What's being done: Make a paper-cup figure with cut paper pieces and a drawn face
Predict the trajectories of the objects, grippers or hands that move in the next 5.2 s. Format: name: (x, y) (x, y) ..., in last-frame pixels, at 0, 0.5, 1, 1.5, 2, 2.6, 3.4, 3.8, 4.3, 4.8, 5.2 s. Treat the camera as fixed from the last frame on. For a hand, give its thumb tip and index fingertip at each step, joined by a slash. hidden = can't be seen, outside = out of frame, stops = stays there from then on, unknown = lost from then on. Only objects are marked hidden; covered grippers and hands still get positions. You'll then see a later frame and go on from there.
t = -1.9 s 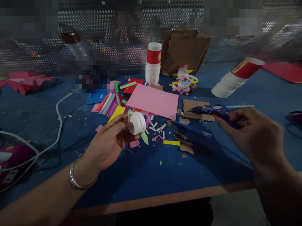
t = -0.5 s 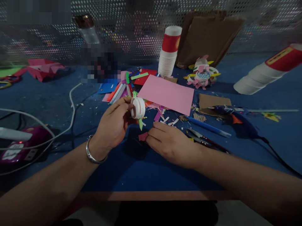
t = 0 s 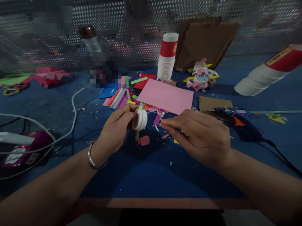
white cut-down paper cup with green tabs: (140, 119) (147, 129) (148, 132) (148, 134) (147, 135) (148, 134) (148, 132) (149, 133) (149, 129) stops
small pink paper piece: (160, 125) (162, 124) (160, 131) (159, 132) (157, 134) (156, 134) (155, 128) (159, 128) stops
left hand: (138, 114)/(142, 113) (147, 122)/(149, 121) (147, 123)/(150, 124) (147, 125)/(151, 126) (147, 125)/(151, 126) (147, 127)/(151, 126) (149, 124)/(150, 126) (148, 126)/(151, 126) (149, 125)/(148, 126) (151, 126)/(150, 127) (152, 126)/(150, 126)
right hand: (164, 126)/(162, 127) (167, 124)/(167, 128) (167, 132)/(162, 134) (167, 136)/(161, 136) (166, 138)/(159, 136) (164, 139)/(160, 135) (163, 136)/(159, 130) (165, 132)/(162, 131) (166, 134)/(164, 134) (167, 139)/(161, 133) (164, 139)/(160, 133)

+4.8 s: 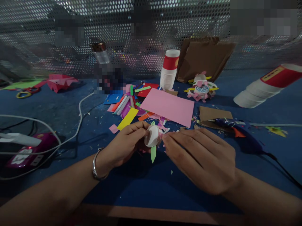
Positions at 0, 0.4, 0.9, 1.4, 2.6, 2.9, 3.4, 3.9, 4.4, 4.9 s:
white cut-down paper cup with green tabs: (152, 136) (152, 136) (152, 140) (153, 140) (155, 140) (155, 141) (156, 142) (156, 138) (154, 135) (157, 140)
small pink paper piece: (161, 136) (161, 136) (162, 127) (162, 136) (163, 137) (162, 137) (162, 137) (163, 129) (167, 134) (165, 134)
left hand: (153, 133)/(152, 134) (154, 133)/(152, 134) (150, 132)/(151, 130) (149, 132)/(152, 129) (149, 132)/(153, 131) (150, 133)/(153, 132) (149, 133)/(153, 132) (149, 130)/(151, 129) (152, 129)/(148, 126) (150, 132)/(152, 130)
right hand: (168, 147)/(163, 141) (166, 147)/(161, 141) (168, 129)/(167, 128) (160, 133)/(166, 141) (162, 132)/(167, 141) (161, 134)/(166, 141) (160, 134)/(163, 142) (165, 125)/(166, 136) (161, 135)/(165, 142) (165, 131)/(165, 140)

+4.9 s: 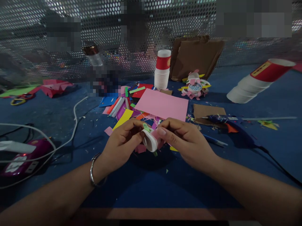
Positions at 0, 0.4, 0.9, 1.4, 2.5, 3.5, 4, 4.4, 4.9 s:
white cut-down paper cup with green tabs: (150, 140) (151, 140) (151, 140) (150, 132) (143, 133) (158, 151) (160, 154) stops
blue hot glue gun: (231, 124) (231, 124) (231, 124) (231, 124) (231, 124) (238, 125) (223, 135) stops
small pink paper piece: (156, 134) (157, 134) (157, 135) (159, 123) hidden hidden hidden hidden hidden
left hand: (144, 133)/(146, 131) (145, 133)/(147, 132) (145, 133)/(147, 131) (149, 136)/(140, 129) (152, 141)/(143, 125) (161, 158)/(151, 149) (162, 160)/(152, 151) (160, 161)/(152, 152) (160, 163)/(152, 154)
right hand: (155, 130)/(158, 139) (153, 135)/(158, 141) (154, 132)/(159, 140) (162, 119)/(160, 129) (167, 127)/(167, 123) (234, 131)/(250, 123) (219, 148)/(239, 142) (219, 148)/(239, 150) (226, 148)/(246, 161)

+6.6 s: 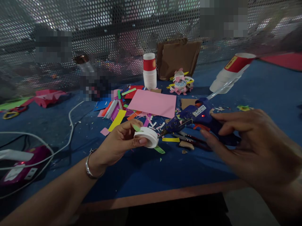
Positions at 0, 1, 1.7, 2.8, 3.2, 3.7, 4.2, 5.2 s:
white cut-down paper cup with green tabs: (147, 137) (150, 136) (124, 115) (125, 113) (124, 113) (123, 114) (125, 115) (126, 117)
blue hot glue gun: (199, 116) (205, 109) (215, 114) stops
small pink paper piece: hidden hidden hidden hidden hidden (136, 149) (141, 154) (140, 148)
left hand: (148, 141)/(141, 134) (154, 138)/(143, 136) (124, 122)/(123, 117) (127, 118)/(121, 116) (126, 117)/(122, 115) (125, 118)/(121, 117) (127, 120)/(123, 118) (128, 119)/(128, 115)
right hand: (201, 131)/(220, 136) (210, 123)/(221, 129) (203, 118)/(207, 120) (137, 145)/(141, 147) (136, 145)/(141, 148) (145, 154)/(139, 152) (140, 154)/(141, 154) (143, 146)/(142, 150)

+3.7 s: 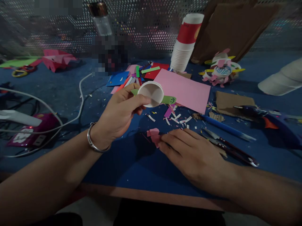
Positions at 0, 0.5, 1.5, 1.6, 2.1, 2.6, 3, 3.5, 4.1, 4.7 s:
white cut-down paper cup with green tabs: (151, 94) (153, 97) (154, 99) (154, 102) (162, 115) (164, 119) (166, 122) (167, 124) (162, 121) (162, 127)
small pink paper piece: (156, 141) (161, 148) (166, 143) (170, 139) (182, 127) (178, 130) (179, 134) (181, 136) (188, 136) (195, 137)
left hand: (152, 100)/(146, 98) (153, 103)/(149, 100) (157, 103)/(157, 97) (157, 105)/(158, 98) (165, 116)/(167, 112) (166, 121)/(170, 117) (168, 124)/(172, 120) (168, 127)/(171, 123) (161, 122)/(164, 121) (162, 129)/(166, 124)
right hand: (169, 150)/(158, 145) (163, 148)/(161, 148) (171, 141)/(168, 146) (175, 137)/(174, 142) (178, 132)/(189, 133) (176, 137)/(188, 137) (176, 139)/(190, 139) (180, 145)/(189, 142) (181, 152)/(189, 143) (192, 145)/(194, 131)

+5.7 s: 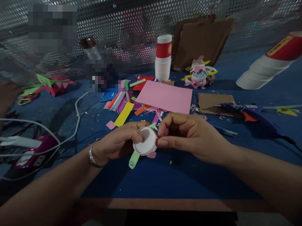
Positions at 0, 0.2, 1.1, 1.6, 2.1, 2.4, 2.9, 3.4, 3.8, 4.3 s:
white cut-down paper cup with green tabs: (145, 141) (144, 136) (147, 137) (149, 139) (139, 118) (144, 126) (148, 134) (145, 129) (150, 135) (152, 138)
small pink paper piece: (157, 142) (157, 134) (159, 130) (161, 129) hidden hidden hidden hidden hidden hidden
left hand: (144, 143)/(150, 137) (143, 138)/(151, 131) (148, 140)/(147, 131) (152, 144)/(151, 134) (145, 120)/(139, 113) (150, 128)/(141, 120) (154, 136)/(147, 114) (153, 131)/(146, 121) (157, 138)/(147, 127) (159, 139)/(150, 132)
right hand: (154, 151)/(161, 137) (156, 132)/(161, 126) (153, 147)/(167, 146) (157, 135)/(161, 142) (157, 125)/(161, 133) (157, 124)/(162, 132) (156, 124)/(162, 133) (159, 121)/(158, 126) (156, 128)/(156, 127) (156, 125)/(158, 132)

